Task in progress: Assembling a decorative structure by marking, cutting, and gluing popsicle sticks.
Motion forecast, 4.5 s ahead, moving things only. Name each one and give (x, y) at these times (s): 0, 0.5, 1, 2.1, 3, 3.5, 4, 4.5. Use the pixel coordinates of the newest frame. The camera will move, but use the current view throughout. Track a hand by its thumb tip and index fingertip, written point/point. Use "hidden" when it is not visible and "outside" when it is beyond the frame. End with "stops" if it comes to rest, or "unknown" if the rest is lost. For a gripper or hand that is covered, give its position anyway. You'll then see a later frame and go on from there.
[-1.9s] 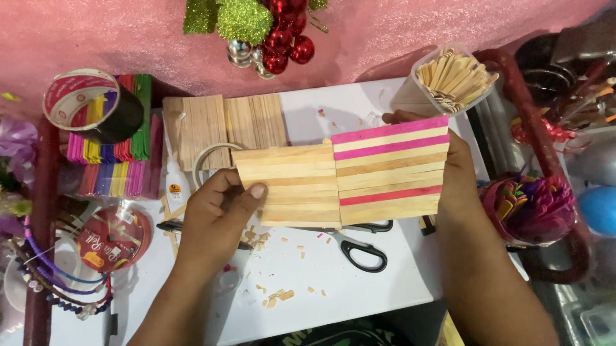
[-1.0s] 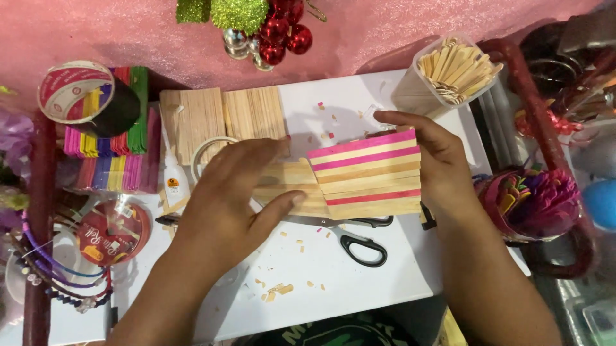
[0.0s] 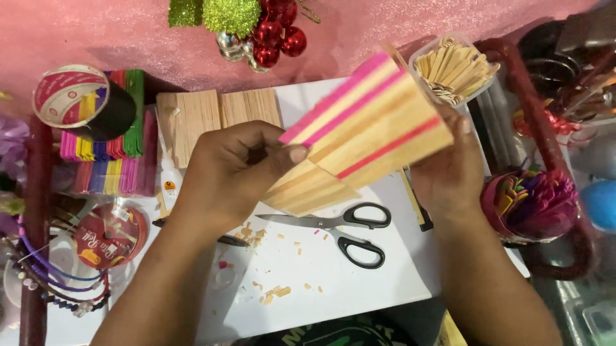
popsicle stick structure with pink stripes and triangular ends: (332, 154) (329, 141) (336, 143) (334, 146) (333, 159) (337, 161) (336, 160) (341, 162)
left hand: (301, 151)/(296, 163) (290, 153)/(288, 155) (293, 168)/(273, 151) (294, 168)/(281, 151) (294, 177)/(289, 172) (297, 178)/(290, 172) stops
right hand: (464, 122)/(426, 102) (362, 156)/(359, 156) (378, 150)/(372, 151) (374, 165)/(367, 156) (368, 180)/(360, 158) (375, 175)/(367, 162) (382, 181)/(375, 167) (389, 180)/(380, 167)

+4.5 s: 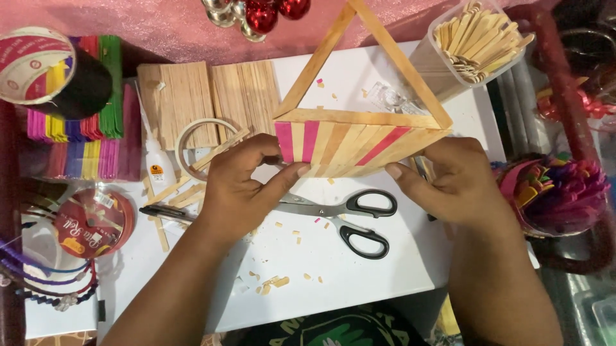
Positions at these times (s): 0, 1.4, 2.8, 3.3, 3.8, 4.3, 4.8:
left hand: (301, 164)/(295, 160) (297, 167)/(291, 153) (311, 170)/(303, 169) (341, 176)/(335, 139) (344, 188)/(323, 129) (343, 181)/(345, 150) (342, 180)/(345, 147)
right hand: (402, 170)/(392, 155) (388, 173)/(381, 153) (360, 177)/(361, 144) (354, 167)/(351, 146) (355, 170)/(350, 155) (352, 173)/(354, 163) (354, 172)/(351, 156)

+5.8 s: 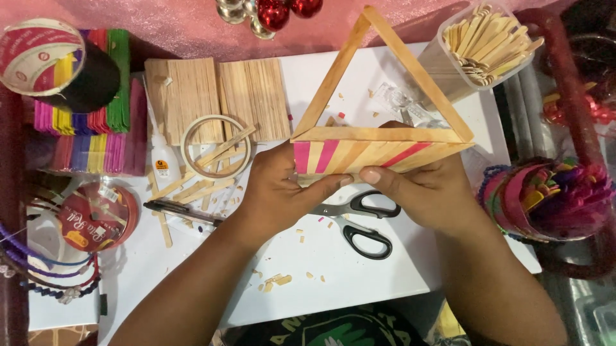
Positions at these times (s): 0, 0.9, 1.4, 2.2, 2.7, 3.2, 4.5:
popsicle stick structure with pink stripes and triangular ends: (364, 156) (368, 165) (370, 171) (370, 218) (372, 223) (366, 201) (339, 158)
left hand: (346, 179)/(343, 144) (350, 180)/(350, 145) (356, 186)/(348, 150) (377, 244)/(365, 257) (371, 263)/(370, 265) (354, 221)/(350, 223) (287, 215)/(282, 182)
right hand: (367, 170)/(364, 155) (363, 180)/(357, 171) (362, 183)/(352, 169) (402, 220)/(389, 208) (393, 216)/(397, 217) (393, 204)/(393, 201) (375, 172)/(366, 173)

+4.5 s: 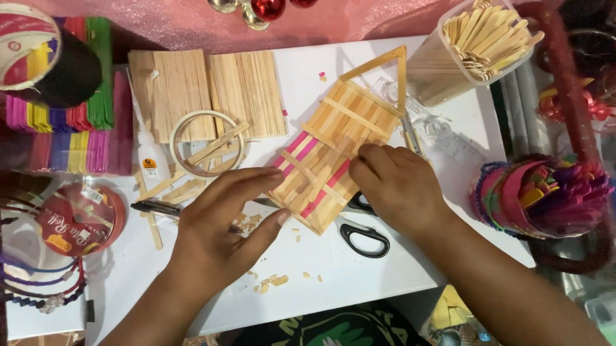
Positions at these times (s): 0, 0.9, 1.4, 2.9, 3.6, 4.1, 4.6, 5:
popsicle stick structure with pink stripes and triangular ends: (335, 154) (411, 119) (411, 125) (424, 140) (365, 159) (345, 171) (422, 128) (429, 125)
black-handled scissors: hidden (341, 207) (353, 208) (206, 102) (200, 81) (188, 96) stops
left hand: (283, 214)/(277, 180) (357, 246)/(366, 192) (353, 224)/(363, 185) (246, 100)/(196, 65) (220, 81)/(173, 53) (250, 144)/(260, 105) (369, 208)/(370, 158) (364, 131)/(355, 86)
right hand: (371, 168)/(362, 169) (422, 126)/(441, 123) (429, 121)/(442, 112) (458, 137)/(454, 132) (411, 156)/(415, 156) (385, 175)/(393, 166) (446, 158)/(468, 134) (458, 160)/(467, 139)

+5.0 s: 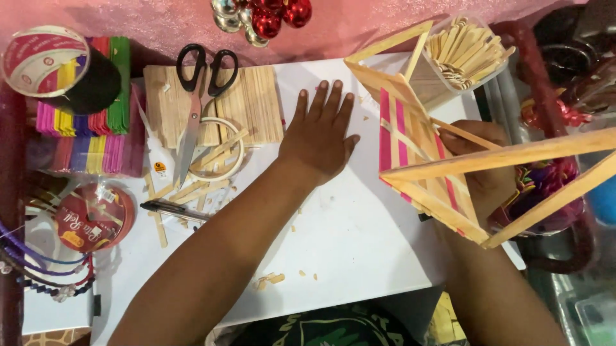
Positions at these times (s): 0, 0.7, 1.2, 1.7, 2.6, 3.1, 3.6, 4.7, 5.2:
popsicle stick structure with pink stripes and triangular ends: (416, 130) (387, 140) (380, 139) (359, 155) (317, 179) (322, 182) (322, 177) stops
left hand: (358, 137)/(349, 96) (320, 260)/(314, 201) (335, 238)/(330, 179) (305, 224)/(278, 176) (285, 258)/(276, 233) (241, 250)/(276, 207) (292, 240)/(293, 208) (297, 227)/(300, 191) (301, 226)/(298, 193)
right hand: (444, 161)/(451, 141) (419, 156)/(431, 135) (414, 150)/(419, 152) (414, 151)/(407, 149) (351, 198)/(343, 184) (345, 176)/(337, 162) (340, 178)/(328, 164) stops

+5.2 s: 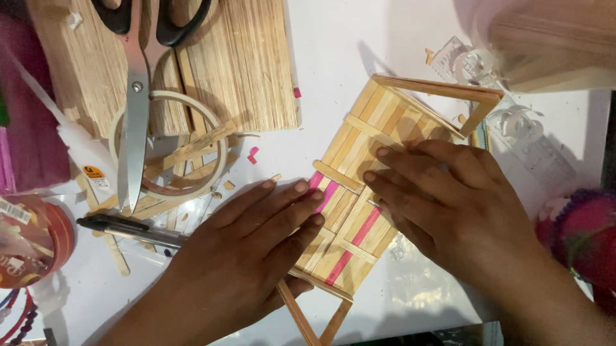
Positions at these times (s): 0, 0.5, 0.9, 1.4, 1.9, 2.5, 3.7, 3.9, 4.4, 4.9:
left hand: (320, 276)/(317, 221) (322, 279)/(319, 219) (317, 270)/(321, 216) (315, 268)/(319, 242) (317, 277)/(285, 274) (299, 263)/(283, 254) (286, 251)/(279, 252) (267, 260)/(296, 247) (298, 226)/(315, 215) (306, 213)/(331, 181)
right hand: (383, 194)/(368, 175) (384, 202)/(368, 183) (388, 207)/(366, 186) (399, 215)/(377, 184) (408, 215)/(379, 183) (395, 213)/(384, 185) (400, 209)/(379, 184) (396, 210)/(379, 187) (395, 212)/(373, 192) (396, 210)/(374, 191)

